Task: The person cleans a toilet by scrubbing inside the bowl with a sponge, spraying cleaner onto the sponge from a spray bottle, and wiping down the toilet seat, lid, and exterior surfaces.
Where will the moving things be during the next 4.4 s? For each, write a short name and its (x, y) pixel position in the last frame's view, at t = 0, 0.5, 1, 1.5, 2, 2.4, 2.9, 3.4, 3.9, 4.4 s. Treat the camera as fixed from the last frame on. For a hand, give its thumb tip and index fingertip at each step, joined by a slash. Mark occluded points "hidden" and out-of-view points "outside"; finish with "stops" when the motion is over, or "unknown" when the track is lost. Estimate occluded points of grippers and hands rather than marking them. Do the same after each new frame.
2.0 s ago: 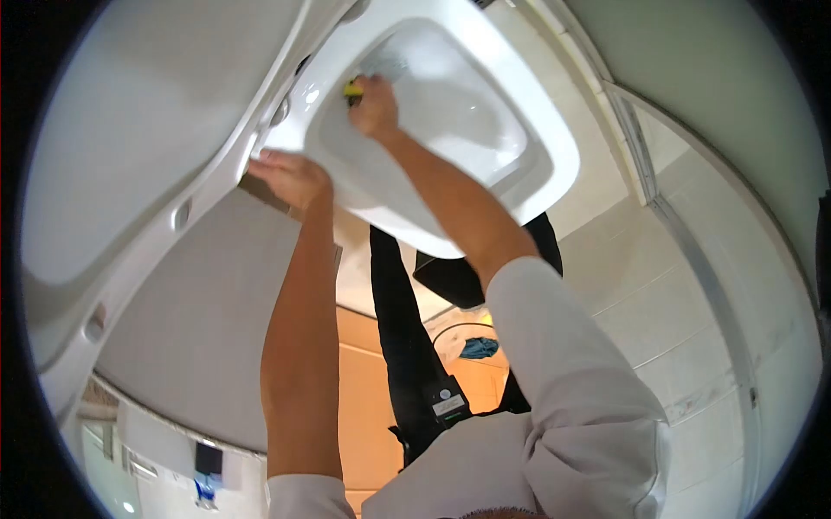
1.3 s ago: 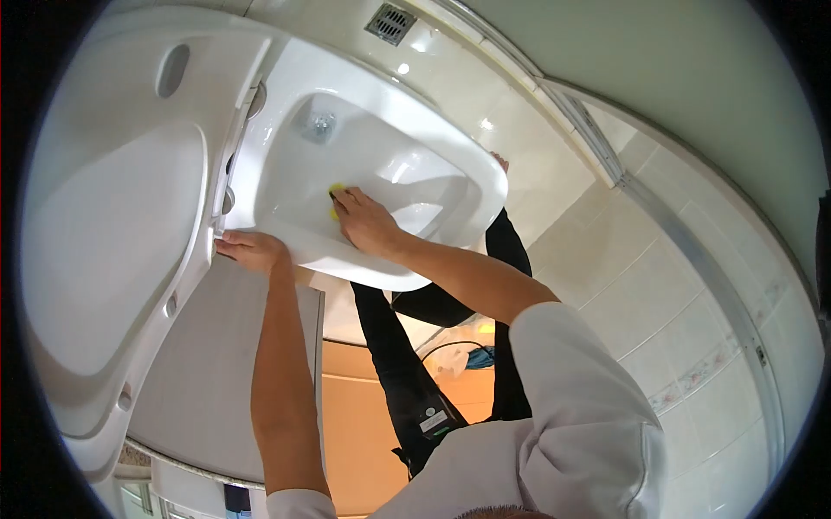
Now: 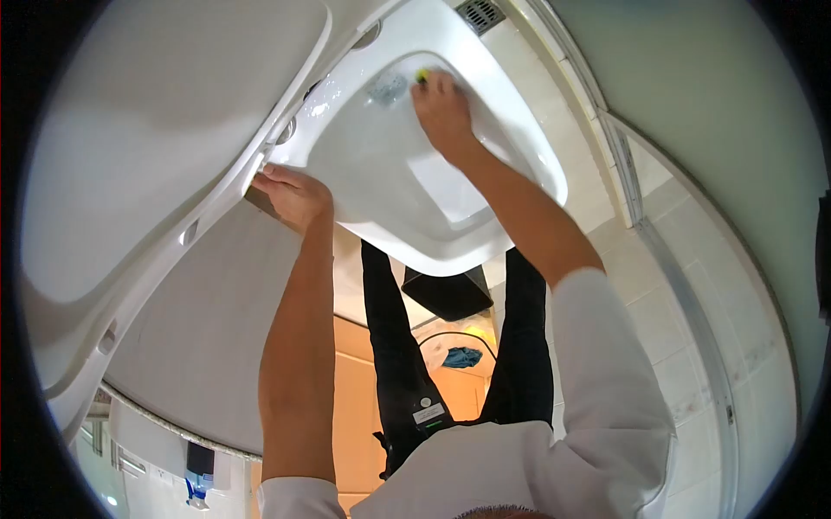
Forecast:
yellow and green sponge: (423, 78) (352, 126) (372, 89) (351, 128) (427, 21) outside outside outside outside outside
left hand: (266, 160)/(249, 163) (265, 161)/(248, 164) (266, 159)/(249, 163) (266, 159)/(248, 162) (265, 162)/(251, 162) (267, 160)/(251, 165) outside outside (464, 10)/outside (463, 13)/outside
right hand: (424, 103)/(423, 94) (360, 137)/(356, 116) (360, 87)/(366, 72) (358, 114)/(360, 98) (418, 37)/(433, 15) (442, 23)/(448, 11) (482, 17)/(450, 31) outside outside outside

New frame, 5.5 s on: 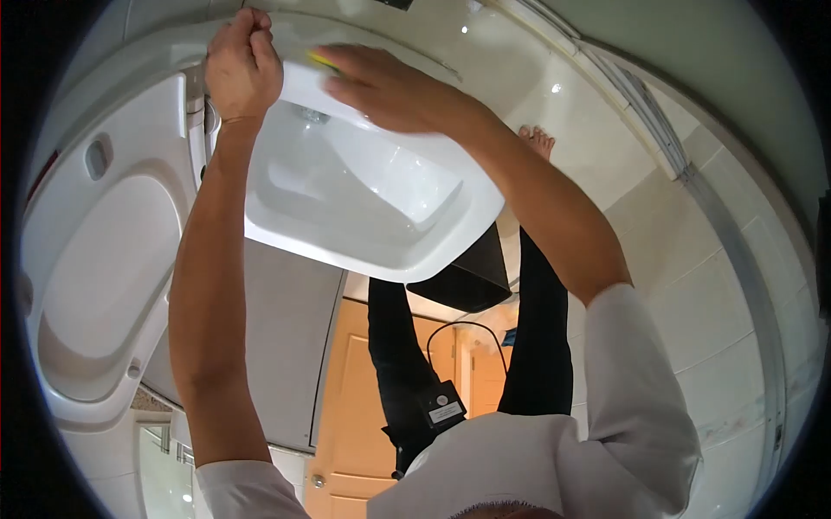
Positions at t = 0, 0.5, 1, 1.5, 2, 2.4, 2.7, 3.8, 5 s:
yellow and green sponge: (323, 61) (416, 96) (446, 67) (502, 127) (503, 171) (517, 205) (494, 135) (482, 245) (437, 300)
black trash bin: (467, 279) (467, 279) (467, 279) (467, 279) (467, 279) (467, 279) (467, 279) (458, 287) (439, 269)
left hand: (256, 27)/(269, 18) (267, 19)/(279, 18) (403, 81)/(411, 62) (406, 81)/(416, 68) (415, 83)/(415, 68) (410, 80)/(410, 64) (403, 78)/(406, 63) (424, 299)/(406, 286) (438, 306)/(434, 290)
right hand: (341, 84)/(337, 52) (438, 114)/(424, 79) (454, 69)/(437, 73) (520, 128)/(489, 110) (519, 182)/(505, 146) (530, 219)/(517, 173) (516, 147)/(470, 133) (494, 238)/(479, 218) (435, 322)/(436, 312)

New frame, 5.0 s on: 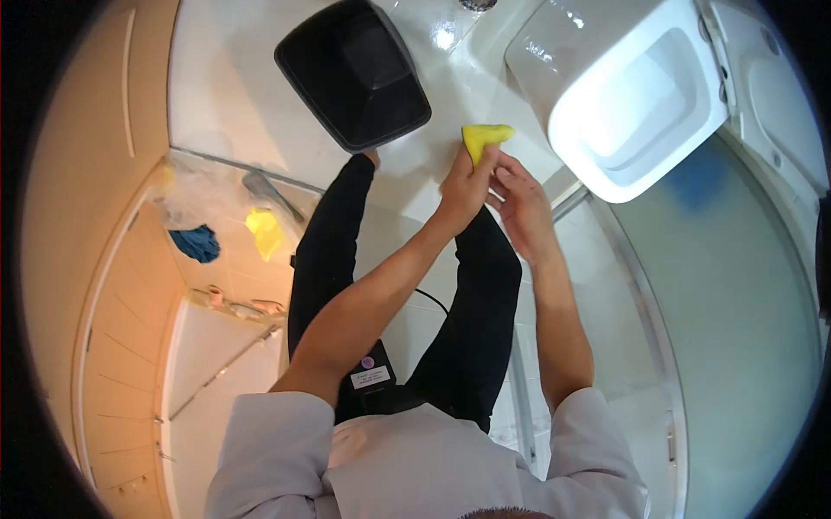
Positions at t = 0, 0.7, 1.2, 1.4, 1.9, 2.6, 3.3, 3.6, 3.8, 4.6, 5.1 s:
yellow and green sponge: (483, 139) (508, 92) (522, 104) (525, 52) (525, 43) (563, 53) (604, 51) (533, 22) (619, 21) outside outside
left hand: (499, 150)/(499, 133) (511, 93)/(513, 82) (519, 103)/(513, 86) (522, 60)/(526, 46) (527, 51)/(524, 38) (554, 55)/(559, 42) (597, 40)/(597, 15) (538, 18)/(537, 18) (606, 12)/(611, 0) outside outside
right hand: (506, 161)/(495, 151) (536, 67)/(532, 56) (537, 72)/(535, 61) (534, 73)/(535, 61) (540, 70)/(532, 48) (600, 29)/(593, 11) outside outside outside outside outside

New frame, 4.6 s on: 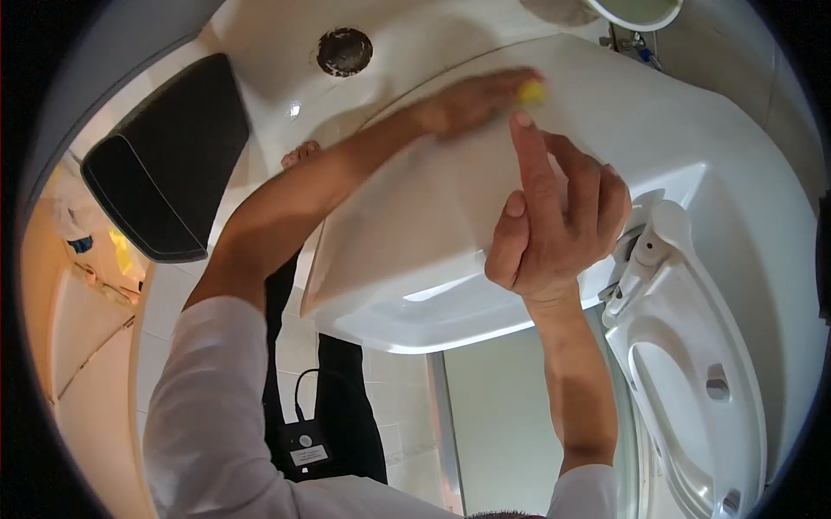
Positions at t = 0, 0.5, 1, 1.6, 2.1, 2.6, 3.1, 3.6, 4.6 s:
yellow and green sponge: (530, 92) (622, 68) (690, 142) (707, 143) (474, 214) (482, 375) (538, 424) hidden (696, 514)
white toilet seat: (675, 389) (675, 389) (675, 389) (675, 389) (675, 389) (675, 389) (675, 389) (717, 402) (706, 413)
left hand: (516, 90)/(539, 80) (612, 66)/(627, 62) (664, 115)/(686, 108) (692, 144)/(708, 133) (456, 178)/(485, 155) unknown
right hand: (532, 188)/(528, 115) (534, 201)/(529, 122) (529, 203)/(530, 139) (524, 195)/(539, 163) (451, 277)/(501, 214) (502, 381)/(513, 364) (536, 435)/(552, 414) outside/(696, 514) outside/(703, 506)

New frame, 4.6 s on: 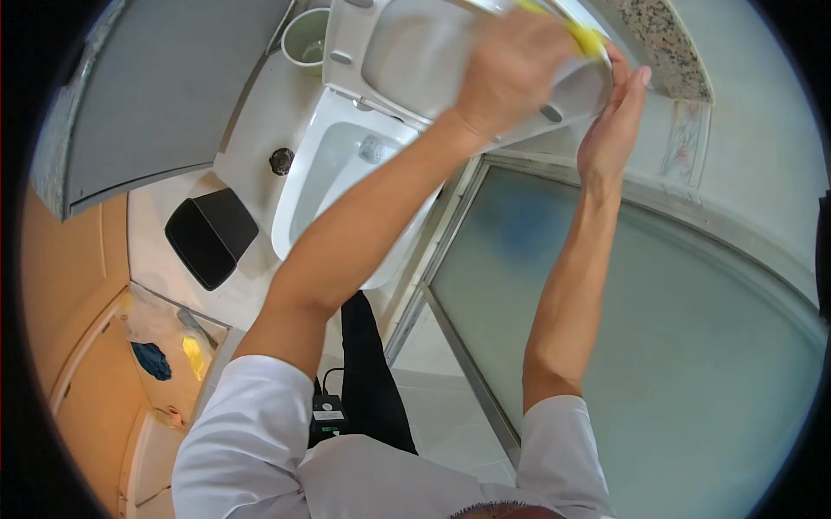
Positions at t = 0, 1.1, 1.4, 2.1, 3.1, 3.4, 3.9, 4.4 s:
yellow and green sponge: (571, 32) (507, 128) (435, 134) (410, 126) (341, 80) outside outside (551, 86)
white toilet seat: (448, 62) (462, 87) (470, 86) (484, 70) (476, 66) (484, 60) (478, 61) (447, 65)
left hand: (547, 53)/(558, 48) (495, 145)/(511, 136) (442, 147)/(452, 138) (404, 115)/(398, 114) (351, 82)/(345, 83) (356, 20)/(349, 11) (422, 7)/outside (542, 112)/(549, 97)
right hand: (647, 69)/(595, 32) (605, 53)/(594, 35) (593, 47)/(596, 36) (569, 47)/(600, 45) (561, 49)/(601, 44) (562, 49)/(603, 45) (569, 54)/(602, 50) (544, 105)/(554, 101)

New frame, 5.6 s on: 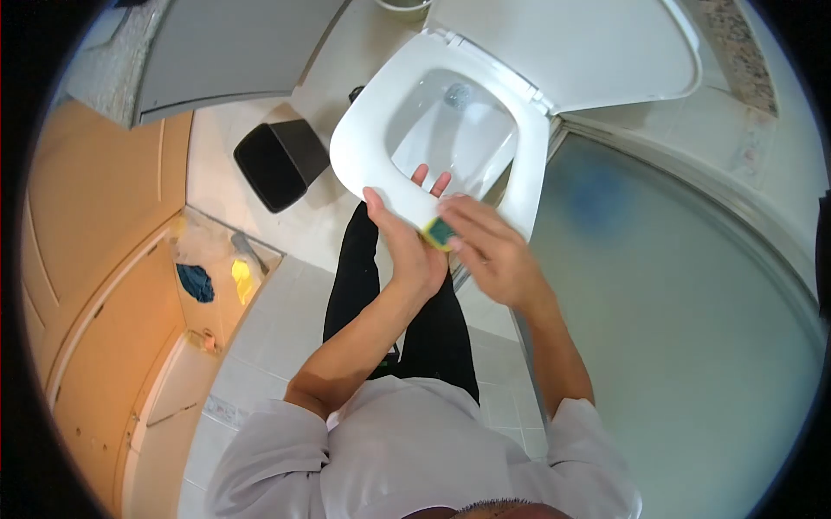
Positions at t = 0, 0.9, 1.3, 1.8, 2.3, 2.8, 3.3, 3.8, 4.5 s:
yellow and green sponge: (439, 234) (345, 182) (336, 155) (424, 54) (483, 89) (517, 101) (380, 198) (366, 170) (390, 105)
white toilet seat: (448, 140) (411, 145) (415, 138) (411, 134) (424, 129) (434, 136) (432, 147) (432, 147) (445, 127)
left hand: (369, 181)/(402, 155) (332, 171)/(358, 147) (331, 165)/(354, 142) (330, 152)/(354, 128) (331, 149)/(357, 126) (329, 155)/(364, 137) (330, 158)/(362, 145) (336, 162)/(357, 158) (387, 150)/(364, 120)
right hand: (466, 227)/(454, 201) (361, 165)/(342, 159) (356, 125)/(346, 122) (443, 63)/(433, 48) (500, 100)/(491, 86) (524, 116)/(522, 106) (398, 216)/(393, 196) (375, 184)/(373, 167) (394, 112)/(390, 97)

